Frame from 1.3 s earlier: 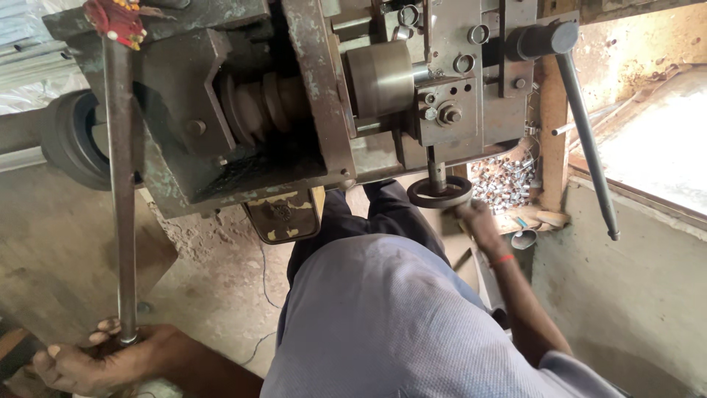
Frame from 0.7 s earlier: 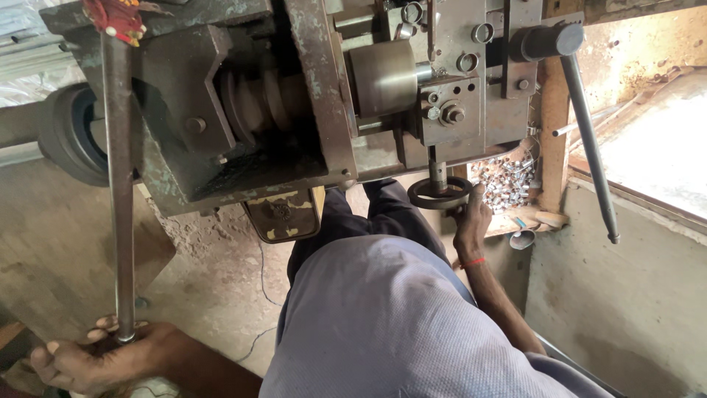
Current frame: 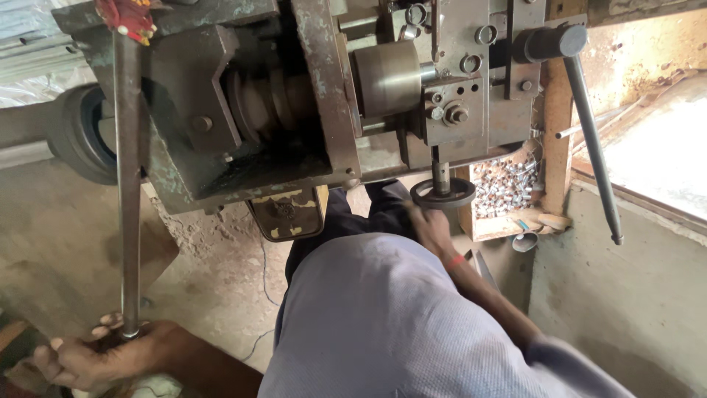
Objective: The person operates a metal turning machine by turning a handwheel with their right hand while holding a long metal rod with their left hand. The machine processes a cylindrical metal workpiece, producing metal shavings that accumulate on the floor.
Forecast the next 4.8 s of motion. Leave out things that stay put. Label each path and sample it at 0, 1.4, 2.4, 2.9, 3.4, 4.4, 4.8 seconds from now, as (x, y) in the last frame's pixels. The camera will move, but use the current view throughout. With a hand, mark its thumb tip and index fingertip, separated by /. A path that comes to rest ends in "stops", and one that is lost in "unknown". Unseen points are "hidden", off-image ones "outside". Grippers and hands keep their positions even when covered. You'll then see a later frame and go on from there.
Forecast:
left hand: (85, 331)/(58, 335) (81, 342)/(50, 346) (112, 324)/(77, 336) (102, 327)/(60, 345) (113, 323)/(69, 347) (94, 320)/(55, 335) (102, 318)/(63, 333)
right hand: (417, 203)/(415, 204) (449, 197)/(439, 211) (480, 184)/(465, 213) (452, 204)/(443, 210) (429, 195)/(428, 191) (490, 185)/(462, 200) (491, 182)/(463, 202)

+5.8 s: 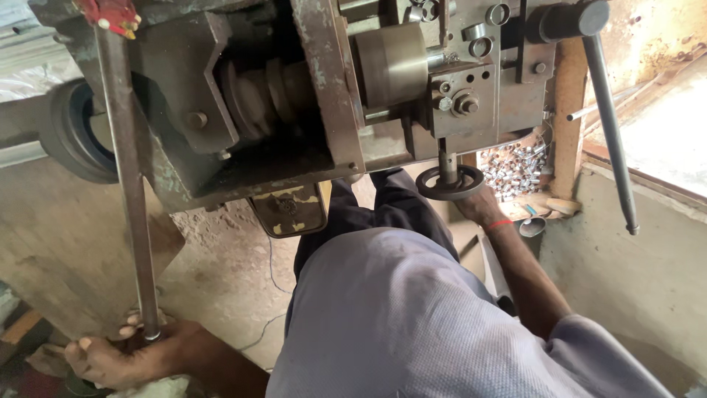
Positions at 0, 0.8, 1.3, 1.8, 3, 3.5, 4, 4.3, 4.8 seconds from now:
left hand: (116, 323)/(81, 340) (109, 318)/(65, 338) (108, 317)/(68, 334) (108, 323)/(70, 341) (90, 323)/(59, 336) (94, 324)/(59, 339) (90, 328)/(69, 337) (89, 325)/(61, 335) (102, 330)/(69, 339)
right hand: (442, 189)/(439, 182) (478, 183)/(454, 189) (504, 174)/(472, 193) (449, 190)/(439, 202) (459, 191)/(451, 185) (487, 182)/(459, 183) (495, 173)/(462, 184) (421, 194)/(420, 198) (425, 200)/(428, 202)

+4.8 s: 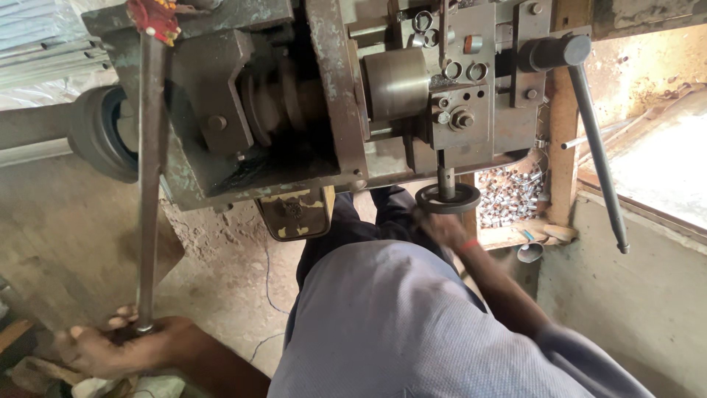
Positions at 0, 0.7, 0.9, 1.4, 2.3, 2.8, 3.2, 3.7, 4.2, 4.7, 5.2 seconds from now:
left hand: (118, 320)/(86, 328) (108, 313)/(74, 328) (110, 312)/(77, 325) (104, 317)/(74, 325) (108, 316)/(78, 326) (131, 317)/(97, 328) (88, 331)/(72, 331) (123, 309)/(83, 325) (111, 316)/(80, 326) (112, 314)/(80, 323) (130, 314)/(95, 327)
right hand: (428, 211)/(431, 213) (442, 200)/(438, 193) (446, 204)/(439, 217) (496, 185)/(465, 194) (463, 206)/(455, 219) (438, 201)/(441, 193) (448, 197)/(446, 196) (493, 185)/(466, 205) (495, 184)/(474, 213) (458, 200)/(452, 202) (446, 200)/(441, 192)

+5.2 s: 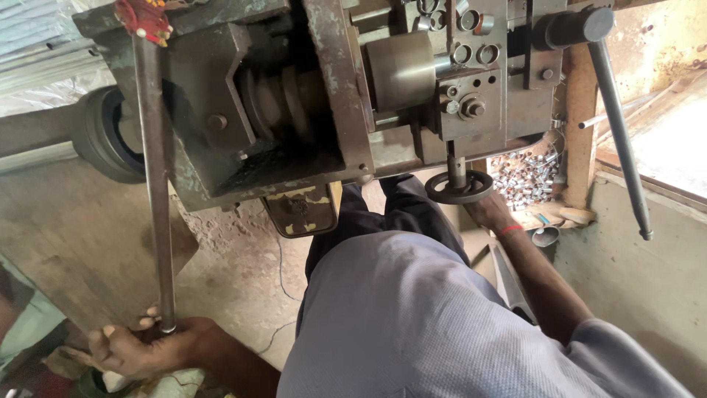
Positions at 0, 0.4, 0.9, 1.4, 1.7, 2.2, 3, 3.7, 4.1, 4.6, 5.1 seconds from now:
long steel lever rod with red cloth: (156, 179) (147, 184) (146, 185) (147, 183) (151, 185) (148, 189) (145, 183) (149, 183) (145, 192) (148, 191) (156, 199)
left hand: (140, 318)/(108, 330) (124, 318)/(87, 332) (117, 319)/(88, 328) (122, 317)/(91, 329) (120, 316)/(87, 329) (126, 318)/(87, 332) (118, 317)/(88, 327) (123, 314)/(84, 328) (108, 328)/(89, 332) (105, 335)/(78, 337) (121, 332)/(93, 347)
right hand: (456, 194)/(450, 186) (466, 196)/(458, 188) (501, 183)/(470, 184) (511, 176)/(480, 199) (452, 198)/(445, 210) (449, 213)/(441, 221) (451, 197)/(446, 186) (508, 179)/(474, 194) (506, 180)/(478, 211) (469, 195)/(465, 196) (454, 199)/(455, 192)

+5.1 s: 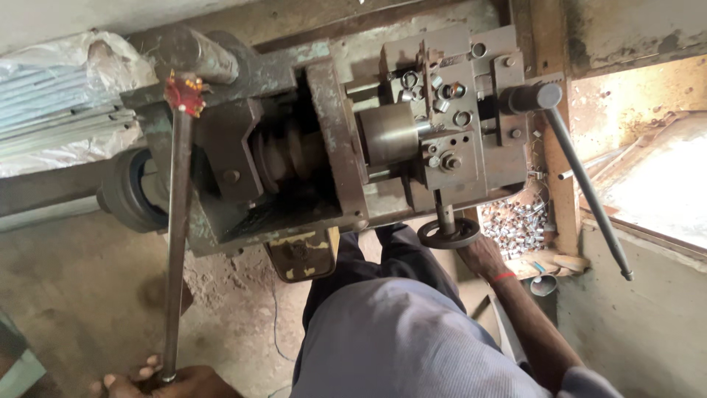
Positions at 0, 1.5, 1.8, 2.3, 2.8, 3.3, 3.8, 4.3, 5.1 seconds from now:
long steel lever rod with red cloth: (177, 238) (160, 229) (167, 227) (167, 228) (168, 223) (167, 232) (169, 230) stops
left hand: (136, 364)/(109, 379) (93, 382)/(73, 380) (133, 351)/(99, 364) (136, 351)/(105, 366) (136, 344)/(94, 363) (119, 358)/(104, 366) (138, 347)/(100, 365) (139, 350)/(105, 365) (147, 352)/(107, 370)
right hand: (445, 238)/(446, 231) (496, 217)/(478, 247) (421, 238)/(423, 245) (433, 254)/(425, 247) (447, 243)/(439, 246) (468, 228)/(450, 236) (498, 219)/(470, 236) (428, 237)/(427, 242) (439, 235)/(437, 231)

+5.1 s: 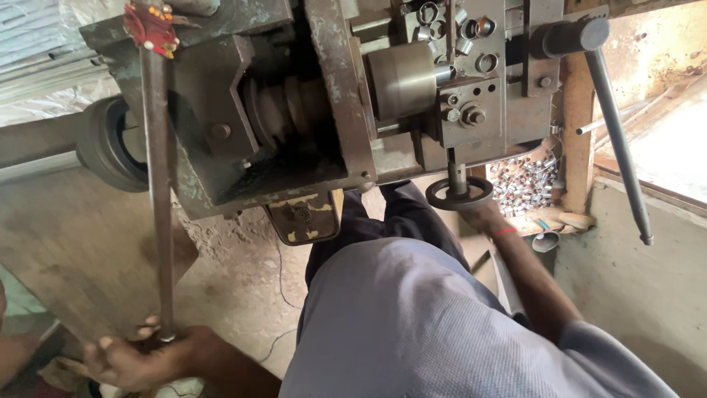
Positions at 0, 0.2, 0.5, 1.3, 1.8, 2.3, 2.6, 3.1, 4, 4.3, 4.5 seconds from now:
left hand: (143, 323)/(103, 341) (137, 319)/(85, 342) (132, 324)/(87, 343) (125, 324)/(90, 336) (129, 324)/(87, 341) (138, 325)/(104, 338) (154, 326)/(117, 341) (130, 324)/(87, 338) stops
right hand: (449, 200)/(447, 194) (458, 215)/(448, 213) (447, 209)/(445, 207) (511, 185)/(478, 202) (434, 204)/(433, 211) (440, 215)/(440, 213) (456, 198)/(453, 192) (439, 206)/(438, 202) (510, 183)/(491, 214) (469, 196)/(460, 220) (442, 201)/(443, 199)

